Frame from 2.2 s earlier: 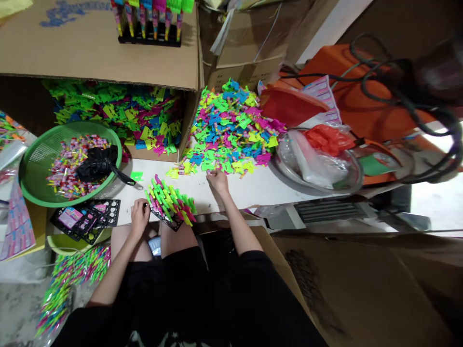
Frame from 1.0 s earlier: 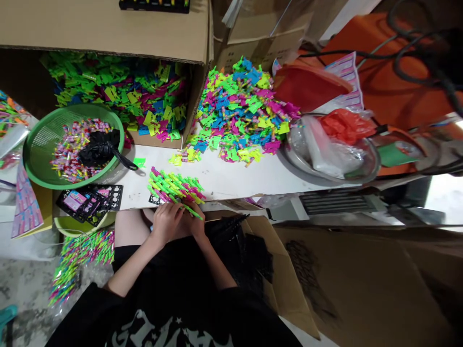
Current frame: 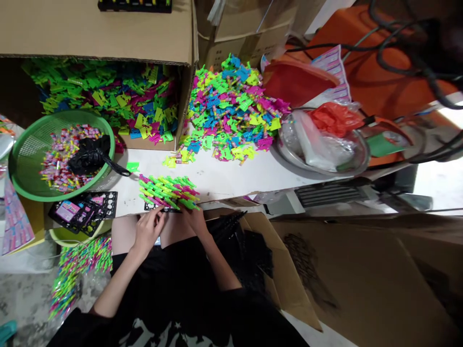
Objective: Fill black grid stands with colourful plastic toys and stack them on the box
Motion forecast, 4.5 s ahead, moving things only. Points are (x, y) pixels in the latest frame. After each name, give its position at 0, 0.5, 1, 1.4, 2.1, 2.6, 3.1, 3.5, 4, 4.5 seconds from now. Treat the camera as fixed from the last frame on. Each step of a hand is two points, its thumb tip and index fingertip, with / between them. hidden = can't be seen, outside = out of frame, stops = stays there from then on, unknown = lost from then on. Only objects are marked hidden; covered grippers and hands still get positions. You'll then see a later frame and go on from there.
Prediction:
left hand: (163, 216)/(163, 207) (165, 215)/(166, 206) (150, 219)/(150, 210) (162, 222)/(165, 214) (177, 224)/(185, 216) (185, 209)/(189, 209) (186, 210)/(188, 208) (186, 212)/(188, 209) (184, 212)/(189, 206) (179, 212)/(184, 204)
right hand: (180, 206)/(177, 202) (177, 206)/(174, 200) (195, 203)/(192, 201) (222, 163)/(226, 153) (217, 172)/(217, 160) (218, 172)/(215, 161) (198, 206)/(194, 210) (189, 209)/(185, 213) (186, 212)/(185, 213) (185, 201)/(184, 198)

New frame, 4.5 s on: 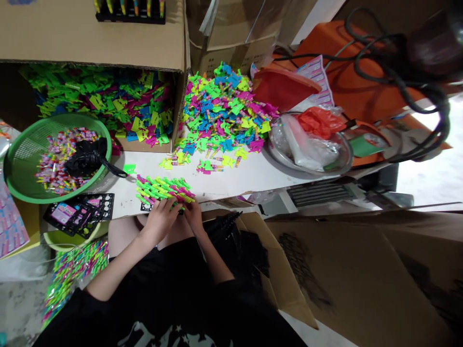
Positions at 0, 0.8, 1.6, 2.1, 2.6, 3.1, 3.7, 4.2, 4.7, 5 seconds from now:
left hand: (175, 212)/(180, 204) (177, 215)/(181, 207) (172, 192)/(174, 194) (174, 194)/(175, 193) (174, 193)/(175, 191) (164, 193)/(164, 193) (162, 193)/(165, 191) (154, 193)/(156, 193) (153, 193)/(156, 192) (146, 193)/(147, 191)

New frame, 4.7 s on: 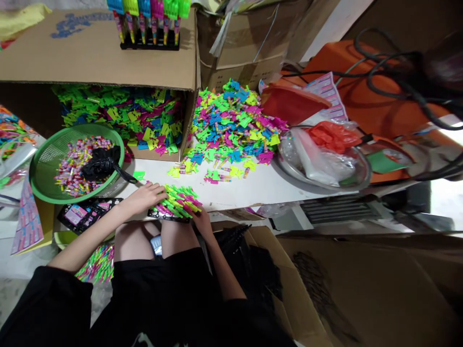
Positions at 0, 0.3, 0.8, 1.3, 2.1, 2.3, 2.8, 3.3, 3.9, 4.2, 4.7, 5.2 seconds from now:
green plastic toy: (214, 174) (214, 174) (214, 174) (214, 174) (214, 174) (214, 174) (215, 178) (214, 202) (205, 219) (205, 220) (200, 217) (192, 215)
left hand: (161, 199)/(164, 198) (155, 198)/(156, 197) (155, 198)/(157, 198) (144, 193)/(150, 195) (144, 192)/(145, 190) (140, 199)/(142, 194) (152, 209)/(151, 210) (152, 209)/(151, 210) (156, 212)/(148, 207) (158, 213)/(155, 211) stops
right hand: (188, 210)/(188, 203) (188, 210)/(188, 203) (187, 210)/(187, 203) (187, 209)/(188, 202) (215, 194)/(212, 189) (229, 180)/(227, 172) (228, 181)/(225, 179) (205, 203)/(205, 201) (192, 215)/(191, 209) (192, 216)/(190, 209) (191, 216)/(186, 209) (190, 216)/(185, 207)

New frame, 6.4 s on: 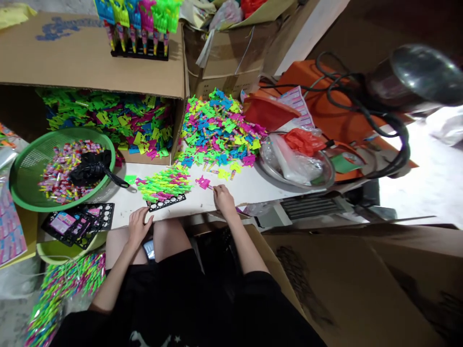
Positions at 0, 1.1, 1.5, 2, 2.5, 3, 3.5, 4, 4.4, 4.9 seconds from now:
pink plastic toy: (204, 183) (161, 211) (156, 211) (150, 209) (149, 211) (149, 207) (149, 207) (149, 207) hidden hidden
yellow plastic toy: (224, 174) (224, 174) (224, 174) (224, 174) (224, 174) (224, 174) (222, 172) (210, 188) (172, 213) (168, 214)
right hand: (216, 191)/(212, 188) (154, 212)/(152, 210) (153, 214)/(150, 212) (150, 212)/(150, 210) (147, 210)/(150, 208) (195, 196)/(190, 193) (214, 175)/(213, 175) (208, 196)/(212, 191) (163, 217)/(163, 213) (159, 217)/(158, 212)

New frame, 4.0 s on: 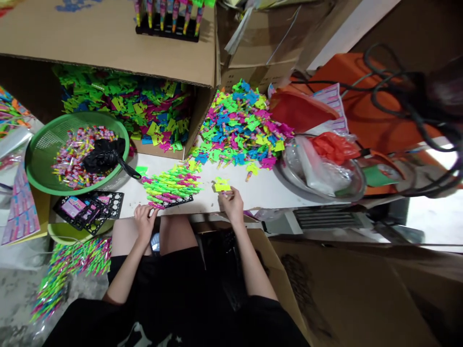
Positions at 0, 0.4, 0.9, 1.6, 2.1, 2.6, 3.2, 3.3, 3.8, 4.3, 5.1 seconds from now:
yellow plastic toy: (222, 186) (181, 208) (176, 208) (172, 206) (172, 205) (168, 203) (163, 201) (163, 201) hidden hidden hidden
left hand: (158, 210)/(155, 209) (158, 210)/(155, 208) (158, 210)/(156, 208) (158, 210)/(156, 208) (153, 210)/(151, 199) (153, 208)/(155, 199) (153, 208)/(155, 198) (153, 208)/(153, 197) (155, 215)/(148, 202) (152, 214)/(145, 201) (157, 211)/(159, 198)
right hand: (221, 194)/(225, 190) (172, 211)/(172, 207) (168, 210)/(167, 206) (166, 207)/(164, 204) (165, 208)/(164, 203) unknown

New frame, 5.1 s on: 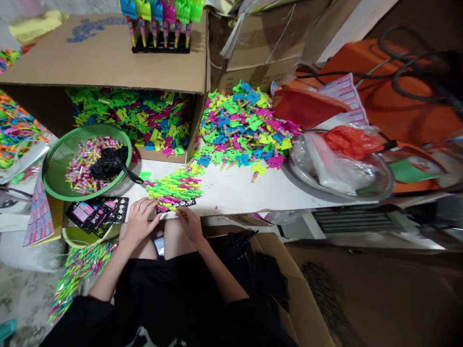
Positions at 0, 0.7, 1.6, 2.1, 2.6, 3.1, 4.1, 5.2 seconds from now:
left hand: (159, 214)/(160, 201) (160, 213)/(161, 202) (154, 207)/(156, 197) (153, 209)/(155, 205) (152, 211)/(154, 206) (153, 210)/(155, 205) (151, 215)/(151, 206) (152, 205)/(152, 205)
right hand: (178, 213)/(175, 210) (178, 214)/(175, 211) (178, 216)/(175, 212) (177, 215)/(172, 210) (177, 216)/(171, 210) (173, 215)/(166, 209) (166, 207)/(162, 203) (171, 189)/(170, 188)

